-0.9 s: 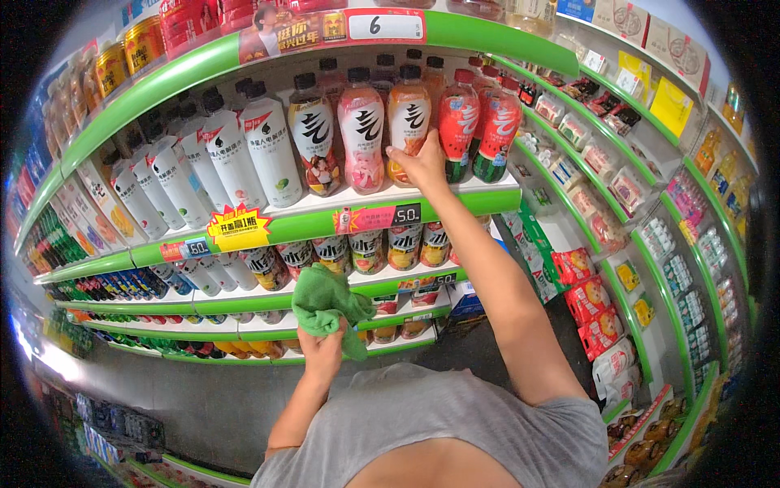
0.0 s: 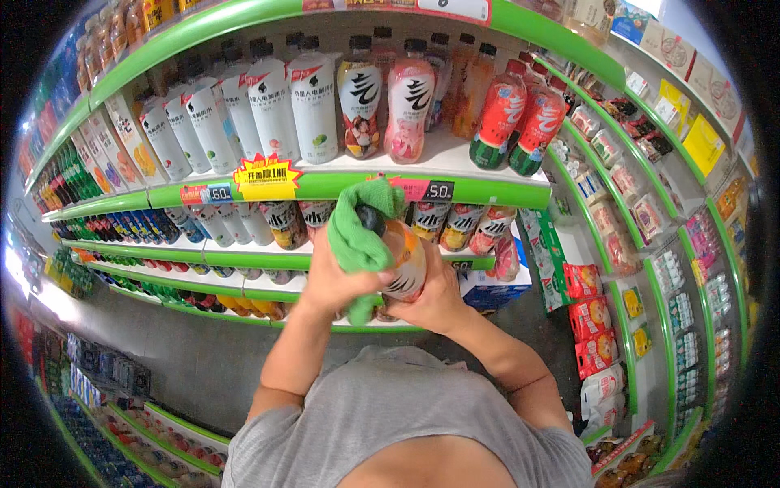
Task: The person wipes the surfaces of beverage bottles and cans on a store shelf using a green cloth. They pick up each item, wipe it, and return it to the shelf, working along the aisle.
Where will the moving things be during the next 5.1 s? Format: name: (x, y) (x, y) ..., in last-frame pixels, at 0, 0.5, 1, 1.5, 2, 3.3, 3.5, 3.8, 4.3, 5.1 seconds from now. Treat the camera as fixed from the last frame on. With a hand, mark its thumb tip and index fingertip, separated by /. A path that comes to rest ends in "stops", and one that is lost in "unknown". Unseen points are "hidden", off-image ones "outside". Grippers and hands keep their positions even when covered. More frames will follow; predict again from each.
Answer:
green cloth: (357, 234) (353, 239) (346, 250) (361, 236) (374, 249) (421, 272) (420, 273) (432, 281) (314, 281) (305, 265)
orange drink bottle with black cap: (397, 259) (391, 276) (395, 307) (393, 298) (417, 256) (502, 223) (497, 216) (492, 168) (473, 113) (455, 105)
left hand: (391, 271)/(381, 205) (383, 264)/(385, 219) (354, 289)/(399, 215) (366, 249)/(384, 221) (410, 280)/(384, 225) (422, 268)/(427, 247) (419, 260)/(433, 247) (425, 275)/(428, 257) (284, 279)/(311, 262) (281, 269)/(288, 233)
right hand: (385, 301)/(405, 240) (381, 320)/(394, 259) (406, 353)/(378, 297) (401, 343)/(384, 281) (396, 310)/(416, 245) (455, 269)/(482, 208) (440, 254)/(480, 201) (451, 191)/(488, 162) (439, 133)/(479, 110) (430, 116)/(462, 109)

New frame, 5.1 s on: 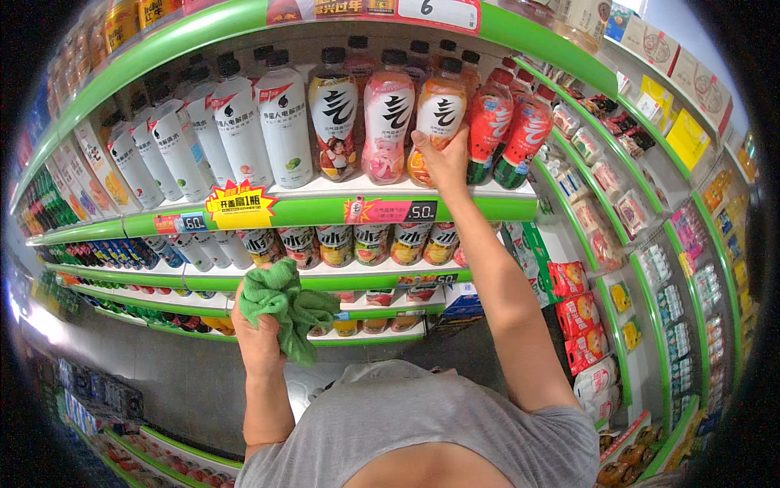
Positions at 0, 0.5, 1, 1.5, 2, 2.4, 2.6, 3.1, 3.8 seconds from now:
green cloth: (288, 305) (308, 294) (401, 297) (408, 299) (403, 280) (331, 284) (323, 291) (319, 289) (305, 289)
left hand: (262, 315)/(267, 268) (283, 298)/(290, 261) (202, 364)/(89, 258) (155, 305)/(111, 291) (332, 335)/(272, 238) (339, 294)/(332, 268) (322, 304)/(331, 280) (315, 301)/(325, 282) (299, 299)/(300, 276)
right hand: (412, 132)/(445, 122) (362, 265)/(403, 194) (392, 298)/(390, 261) (404, 299)/(404, 272) (393, 286)/(400, 243) (378, 269)/(368, 219) (420, 170)/(465, 135) (422, 166)/(468, 135) (364, 150)/(395, 128)

